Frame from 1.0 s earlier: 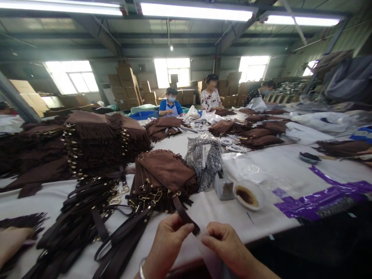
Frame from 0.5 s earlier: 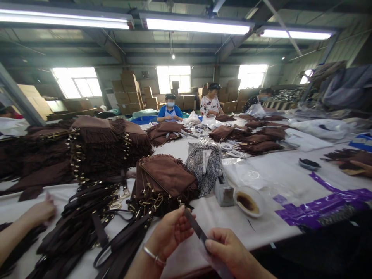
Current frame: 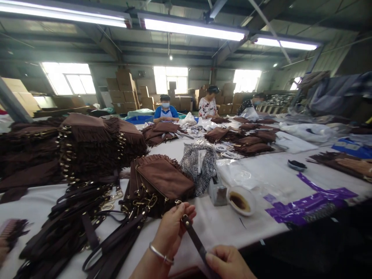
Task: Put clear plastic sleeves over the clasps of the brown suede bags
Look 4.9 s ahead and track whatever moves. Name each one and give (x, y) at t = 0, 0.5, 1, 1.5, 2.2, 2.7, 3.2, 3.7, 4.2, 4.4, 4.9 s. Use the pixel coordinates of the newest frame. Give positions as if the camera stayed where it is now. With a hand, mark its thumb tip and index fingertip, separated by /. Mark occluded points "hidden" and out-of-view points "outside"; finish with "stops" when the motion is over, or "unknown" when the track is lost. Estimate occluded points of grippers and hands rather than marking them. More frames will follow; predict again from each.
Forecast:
brown suede fringed bag with wrist strap: (166, 177) (168, 188) (168, 189) (169, 193) (170, 193) (171, 192) (170, 191) (170, 191) (170, 185) stops
clear plastic sleeve: (208, 265) (194, 241) (191, 240) (191, 240) (191, 245) (190, 245) (189, 246) (191, 249) (191, 249) (189, 254) (193, 258)
left hand: (185, 205)/(187, 206) (186, 213)/(192, 219) (180, 211)/(177, 215) (179, 220)/(182, 224) (174, 222)/(171, 219) (174, 211)/(171, 217) (172, 214)/(169, 217) (175, 220)/(178, 224) (190, 237)/(190, 239) (187, 234)/(191, 238) (184, 212)/(184, 212)
right hand: (204, 254)/(212, 273) (188, 216)/(186, 229) (185, 219)/(187, 233) (180, 216)/(184, 227) (181, 224)/(187, 234) (182, 219)/(185, 233) (183, 216)/(185, 232) (179, 213)/(184, 225) (174, 203)/(179, 214) (174, 198)/(179, 209) (189, 260)/(194, 274)

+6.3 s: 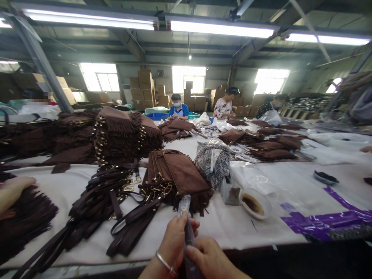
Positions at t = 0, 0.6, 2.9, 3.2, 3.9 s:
clear plastic sleeve: (188, 234) (180, 232) hidden hidden (175, 225)
left hand: (188, 211)/(190, 220) (178, 212)/(185, 223) unknown
right hand: (188, 245)/(194, 261) (185, 205)/(187, 216) (238, 191)/(235, 196) (237, 198)/(235, 202) (180, 222)/(178, 229)

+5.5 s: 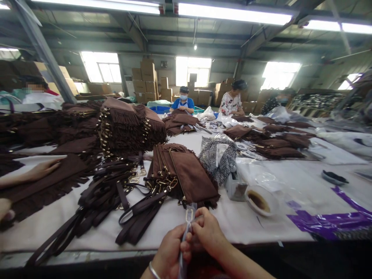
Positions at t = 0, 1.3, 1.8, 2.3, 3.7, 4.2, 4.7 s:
clear plastic sleeve: (187, 232) (211, 232) (210, 234) (211, 238) (201, 237) (196, 232) (203, 232)
right hand: (196, 226)/(195, 218) (199, 225)/(198, 227) (197, 221)/(198, 230) (201, 218)/(197, 231) (194, 225)/(197, 232) (191, 248)/(192, 249) (214, 256)/(215, 263)

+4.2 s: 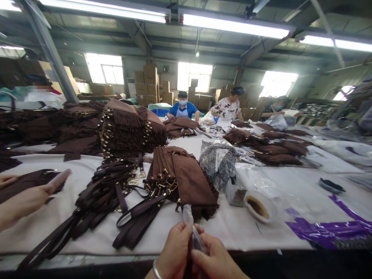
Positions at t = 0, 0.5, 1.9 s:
brown suede fringed bag with wrist strap: (194, 182) (197, 181) (203, 182)
clear plastic sleeve: (195, 236) (202, 237) (238, 235)
left hand: (196, 221)/(196, 226) (189, 209)/(185, 223) (213, 207)/(207, 215)
right hand: (190, 253)/(191, 254) (214, 262)/(215, 269) (201, 233)/(196, 224)

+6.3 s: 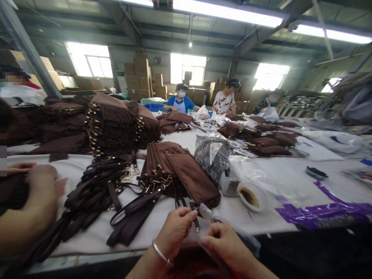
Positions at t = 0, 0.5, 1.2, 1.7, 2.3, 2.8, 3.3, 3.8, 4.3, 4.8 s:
clear plastic sleeve: (208, 250) (208, 248) (195, 239) (186, 221) (186, 211) (188, 209) (186, 216) (188, 209) stops
left hand: (199, 211)/(194, 218) (199, 211)/(193, 220) (191, 221)/(186, 230) (184, 206)/(182, 215) (186, 211)/(186, 213) (190, 202)/(186, 215) (193, 204)/(191, 214) (190, 207)/(190, 216) (187, 208)/(190, 218) unknown
right hand: (203, 242)/(210, 245) (199, 229)/(207, 239) (198, 221)/(198, 238) (183, 227)/(188, 235) (198, 213)/(192, 209) (195, 207)/(192, 206) (195, 207)/(192, 212) (195, 204)/(192, 205) (190, 209)/(191, 213) (191, 212)/(190, 214)

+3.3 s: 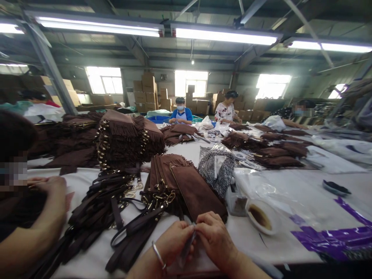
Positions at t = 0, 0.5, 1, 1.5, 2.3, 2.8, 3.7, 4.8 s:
clear plastic sleeve: (189, 239) (192, 230) (190, 229) (190, 232) (190, 229) (191, 231) (190, 235) hidden
left hand: (197, 224)/(196, 236) (194, 228)/(195, 239) (191, 230)/(195, 241) unknown
right hand: (199, 228)/(196, 234) (200, 224)/(196, 226) (194, 231)/(195, 235) (196, 235)/(194, 236) (195, 233)/(197, 239) (194, 231)/(196, 237) (195, 234)/(196, 239) (236, 189)/(237, 195)

